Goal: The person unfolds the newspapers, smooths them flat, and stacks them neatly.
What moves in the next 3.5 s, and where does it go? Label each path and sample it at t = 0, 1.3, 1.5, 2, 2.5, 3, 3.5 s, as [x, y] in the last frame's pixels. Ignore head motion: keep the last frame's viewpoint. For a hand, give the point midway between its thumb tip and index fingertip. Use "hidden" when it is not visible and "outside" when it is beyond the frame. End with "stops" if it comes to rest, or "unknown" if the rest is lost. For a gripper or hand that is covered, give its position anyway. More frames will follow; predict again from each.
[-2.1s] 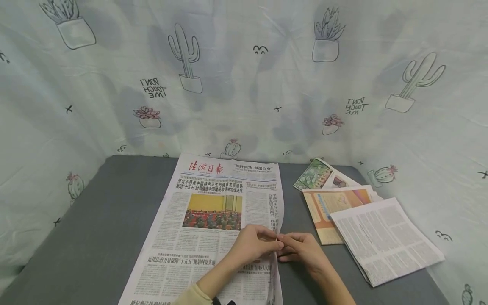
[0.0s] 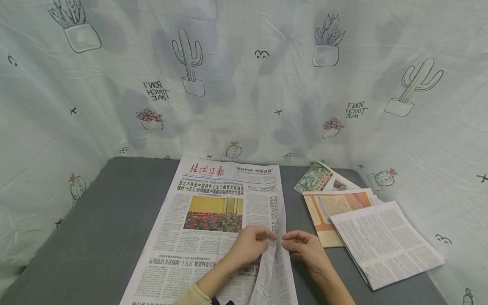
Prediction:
large newspaper with red masthead: [216, 233] [217, 233] [217, 233] [222, 234] [232, 234] [238, 234] [248, 233]
left hand: [269, 243] [270, 246] [269, 246] [269, 240] [267, 235] [261, 229] [206, 216]
right hand: [280, 242] [279, 242] [280, 243] [287, 241] [296, 239] [301, 238] [306, 236]

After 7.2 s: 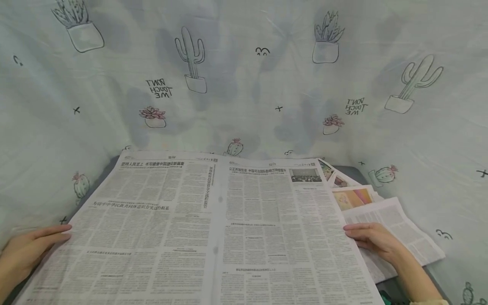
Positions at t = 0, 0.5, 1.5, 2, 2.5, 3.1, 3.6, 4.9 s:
small folded black-and-white newspaper: [388, 236] [388, 236] [388, 236] [388, 236] [383, 229] [378, 223] [377, 214] [370, 214]
right hand: [343, 232] [349, 233] [409, 255] [417, 274] [399, 260] [386, 251] [399, 239] [392, 235]

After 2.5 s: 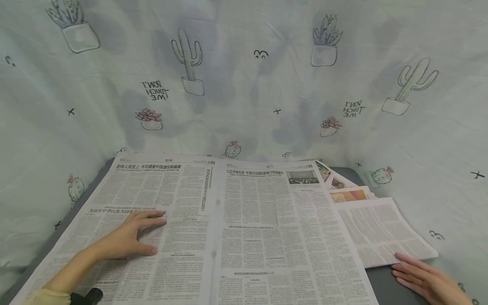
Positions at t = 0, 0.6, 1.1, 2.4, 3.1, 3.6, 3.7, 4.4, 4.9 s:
small folded black-and-white newspaper: [381, 231] [376, 225] [375, 217] [368, 216] [371, 214] [365, 216] [361, 216] [358, 219] [354, 216]
right hand: [396, 262] [384, 253] [396, 241] [389, 237] [404, 226] [390, 227] [383, 229] [368, 233] [352, 234]

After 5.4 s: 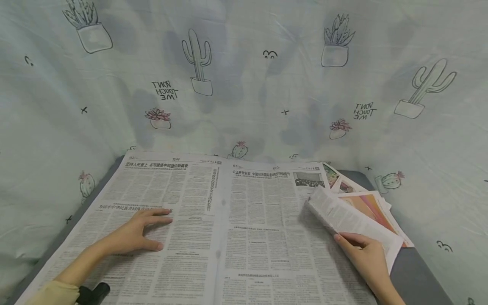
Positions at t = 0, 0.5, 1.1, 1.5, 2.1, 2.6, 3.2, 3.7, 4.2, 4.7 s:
small folded black-and-white newspaper: [354, 228] [323, 246] [269, 249] [253, 248] stops
left hand: [164, 235] [164, 234] [163, 234] [164, 234] [164, 234] [209, 233] [261, 260] [257, 261] stops
right hand: [335, 237] [287, 243] [241, 231] [223, 227] [222, 240] [287, 231] [292, 236] [286, 240] [277, 245] [273, 245]

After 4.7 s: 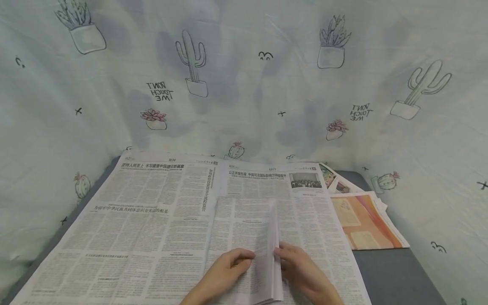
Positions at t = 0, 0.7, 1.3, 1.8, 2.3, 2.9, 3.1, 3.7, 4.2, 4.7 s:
small folded black-and-white newspaper: [246, 249] [244, 249] [244, 248] [246, 247] [247, 247] [246, 247] [247, 247] [248, 247] [251, 245] [255, 244]
left hand: [251, 262] [249, 252] [252, 255] [244, 248] [237, 247] [241, 253] [241, 255] [242, 257] [239, 253] [232, 247]
right hand: [268, 246] [260, 249] [257, 251] [270, 249] [273, 248] [266, 253] [265, 254] [266, 254] [273, 251] [282, 247]

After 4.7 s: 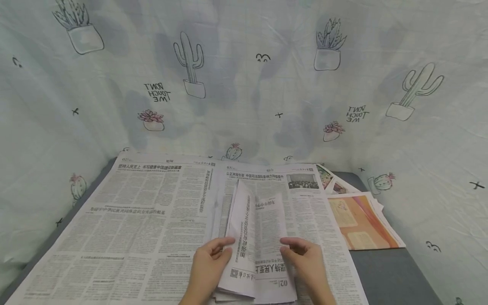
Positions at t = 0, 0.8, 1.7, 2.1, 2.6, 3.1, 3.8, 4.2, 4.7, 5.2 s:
small folded black-and-white newspaper: [253, 244] [236, 242] stops
left hand: [230, 247] [175, 242] [167, 245] [163, 243] [162, 242] [163, 241] [163, 241] [163, 239] [163, 240] [161, 244]
right hand: [280, 247] [297, 244] [297, 248] stops

